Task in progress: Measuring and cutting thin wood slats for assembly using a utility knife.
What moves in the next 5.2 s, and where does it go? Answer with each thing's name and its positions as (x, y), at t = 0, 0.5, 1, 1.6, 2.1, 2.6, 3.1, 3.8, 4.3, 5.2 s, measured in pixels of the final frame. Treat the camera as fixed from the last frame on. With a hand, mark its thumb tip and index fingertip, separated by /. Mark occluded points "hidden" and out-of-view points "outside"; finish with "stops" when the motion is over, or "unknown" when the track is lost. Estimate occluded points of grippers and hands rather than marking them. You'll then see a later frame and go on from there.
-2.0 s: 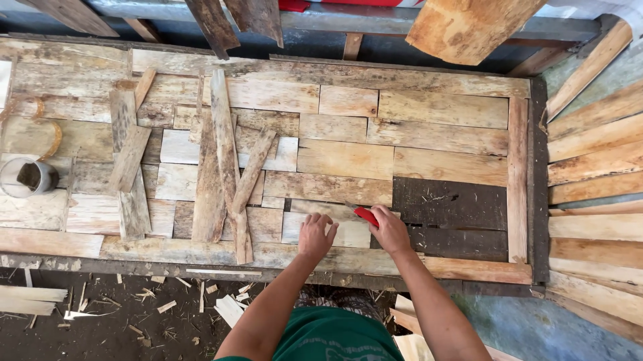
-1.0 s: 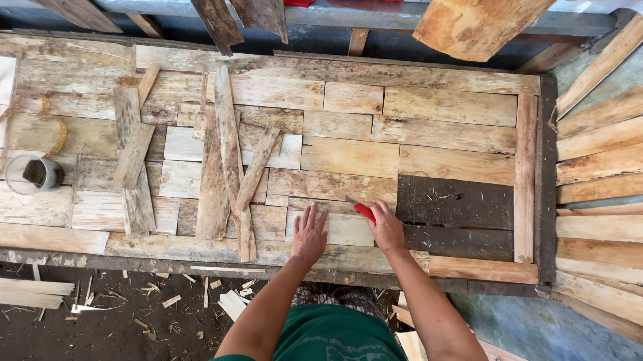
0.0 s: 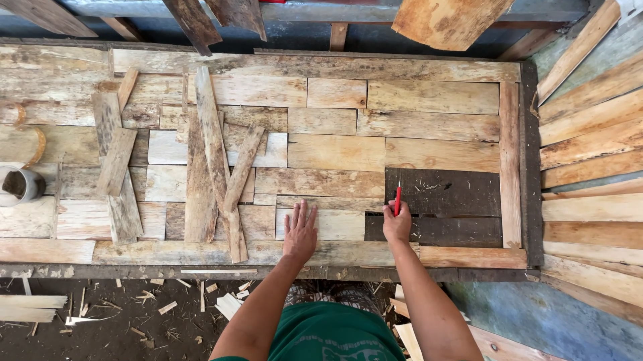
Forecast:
red utility knife: (398, 201) (400, 200) (414, 199) (376, 204) (374, 200) (364, 197) (357, 189) (333, 161) (329, 160) (327, 169)
narrow pale speckled wood slat: (332, 203) (333, 203) (350, 185) (356, 157) (354, 156) (343, 151) (323, 144) (319, 142) stops
left hand: (315, 230)/(313, 205) (315, 231)/(314, 206) (324, 222)/(315, 214) (350, 196)/(349, 192) (345, 194)/(347, 192) (341, 186)/(347, 182) (321, 176)/(319, 174) (321, 180)/(321, 160) stops
right hand: (385, 205)/(391, 203) (385, 204)/(391, 202) (399, 205)/(401, 205) (359, 207)/(362, 207) (362, 205)/(361, 203) (352, 207)/(351, 204) (349, 197)/(348, 192) (333, 172)/(339, 148) (330, 174)/(335, 149) (329, 183)/(333, 157)

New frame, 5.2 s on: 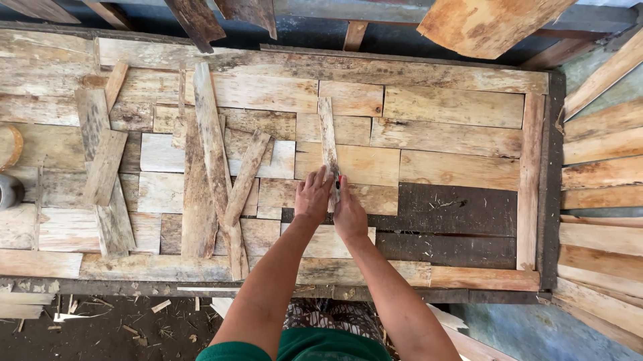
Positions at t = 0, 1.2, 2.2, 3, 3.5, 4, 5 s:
red utility knife: (339, 186) (340, 197) (342, 209) (344, 221) (353, 228) (344, 182) (363, 248)
right hand: (340, 200)/(346, 174) (338, 216)/(349, 189) (342, 228)/(350, 203) (343, 242)/(350, 215) (351, 245)/(362, 221) (339, 190)/(348, 188) (350, 261)/(356, 263)

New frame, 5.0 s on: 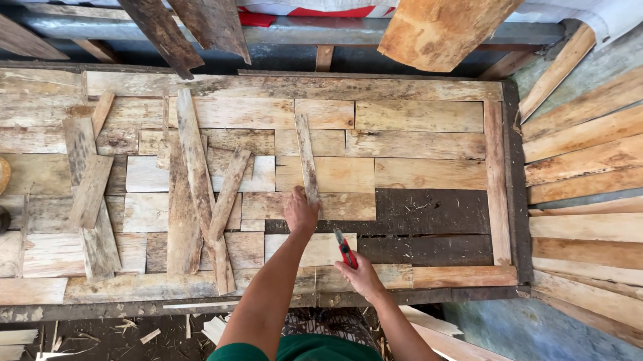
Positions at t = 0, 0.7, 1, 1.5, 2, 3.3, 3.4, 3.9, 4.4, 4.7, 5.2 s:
red utility knife: (347, 252) (336, 217) (331, 231) (338, 227) (332, 225) (382, 219) (382, 219) (380, 218) (363, 234) stops
narrow pale speckled wood slat: (306, 163) (308, 200) (301, 225) (324, 227) (316, 224) stops
left hand: (318, 202)/(302, 189) (343, 236)/(342, 237) (342, 248)/(338, 246) (310, 257)/(301, 231) (308, 257)/(297, 230) (311, 255)/(302, 229) (311, 255)/(302, 229) (316, 258)/(309, 229) (322, 264)/(310, 229) stops
right hand: (335, 265)/(341, 267) (333, 228)/(339, 215) (330, 241)/(331, 223) (342, 237)/(341, 221) (336, 235)/(335, 220) (372, 226)/(380, 224) (372, 226)/(380, 224) (370, 224)/(380, 227) (353, 242)/(365, 243) stops

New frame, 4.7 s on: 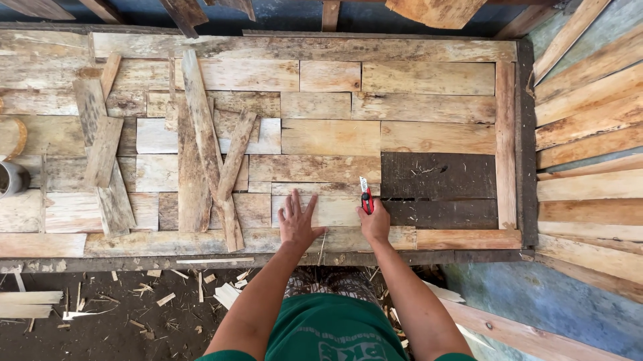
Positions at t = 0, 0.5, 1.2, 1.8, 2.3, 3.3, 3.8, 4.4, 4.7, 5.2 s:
red utility knife: (367, 200) (368, 199) (366, 171) (336, 168) (349, 159) (357, 160) (339, 163) (345, 162) (381, 160) (392, 181)
left hand: (327, 231)/(314, 193) (328, 231)/(315, 191) (327, 233)/(312, 187) (326, 232)/(310, 188) (326, 232)/(312, 186) (328, 232)/(313, 185) (327, 231)/(313, 185) (332, 227)/(321, 178) (331, 211)/(321, 179) (332, 210)/(323, 179)
right hand: (356, 208)/(368, 209) (357, 207)/(369, 210) (364, 179)/(371, 168) (338, 179)/(345, 158) (344, 167)/(353, 150) (359, 170)/(364, 150) (346, 171)/(345, 155) (349, 170)/(348, 153) (376, 164)/(381, 153) (375, 186)/(388, 187)

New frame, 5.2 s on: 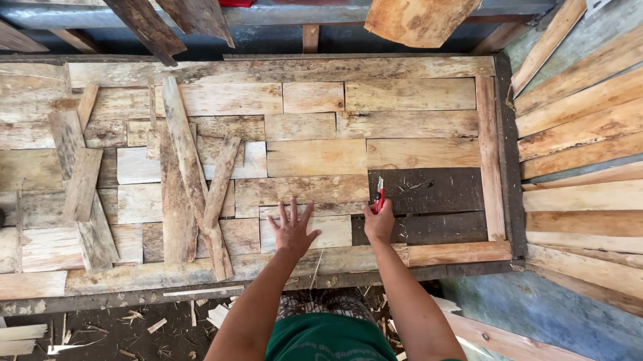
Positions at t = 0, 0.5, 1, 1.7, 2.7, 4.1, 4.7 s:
red utility knife: (380, 199) (376, 198) (382, 187) (377, 166) (383, 169) (390, 211) (292, 214)
left hand: (322, 232)/(311, 201) (322, 231)/(312, 201) (322, 229)/(312, 200) (323, 227)/(312, 198) (322, 229)/(311, 201) (303, 236)/(295, 228) (210, 242)/(204, 245)
right hand: (363, 204)/(376, 205) (362, 204)/(375, 204) (370, 191)/(381, 189) (360, 170)/(380, 172) (370, 174)/(380, 176) (383, 215)/(390, 216) (288, 223)/(294, 217)

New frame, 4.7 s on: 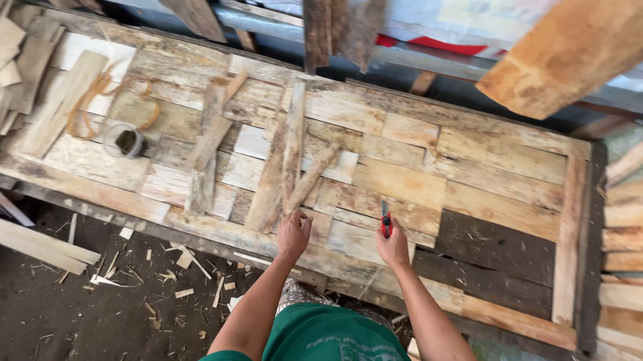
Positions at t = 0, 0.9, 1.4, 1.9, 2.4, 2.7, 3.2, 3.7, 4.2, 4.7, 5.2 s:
red utility knife: (386, 222) (290, 190) (297, 189) (313, 197) (367, 224) (404, 246) (462, 279) (474, 275) (477, 271) (511, 271) (517, 268)
wide brown mottled wood slat: (269, 175) (288, 175) (273, 170) (315, 188) (348, 217) (373, 234) (429, 247) (442, 242) (451, 240) (469, 242) (477, 244)
left hand: (311, 218)/(304, 219) (265, 182)/(263, 185) (248, 180)/(254, 184) (283, 196)/(288, 199) (314, 212)/(315, 214) (351, 229)/(354, 231) (384, 247)/(382, 246) (403, 230)/(401, 225) (414, 219)/(412, 213) (431, 220)/(428, 212) (441, 226)/(437, 212)
right hand: (379, 227)/(386, 226) (286, 198)/(291, 191) (288, 196)/(294, 190) (300, 202)/(305, 207) (355, 220)/(357, 220) (393, 243)/(393, 244) (455, 268)/(455, 270) (469, 267)/(464, 268) (468, 265)/(464, 265) (506, 266)/(508, 263) (514, 266)/(521, 262)

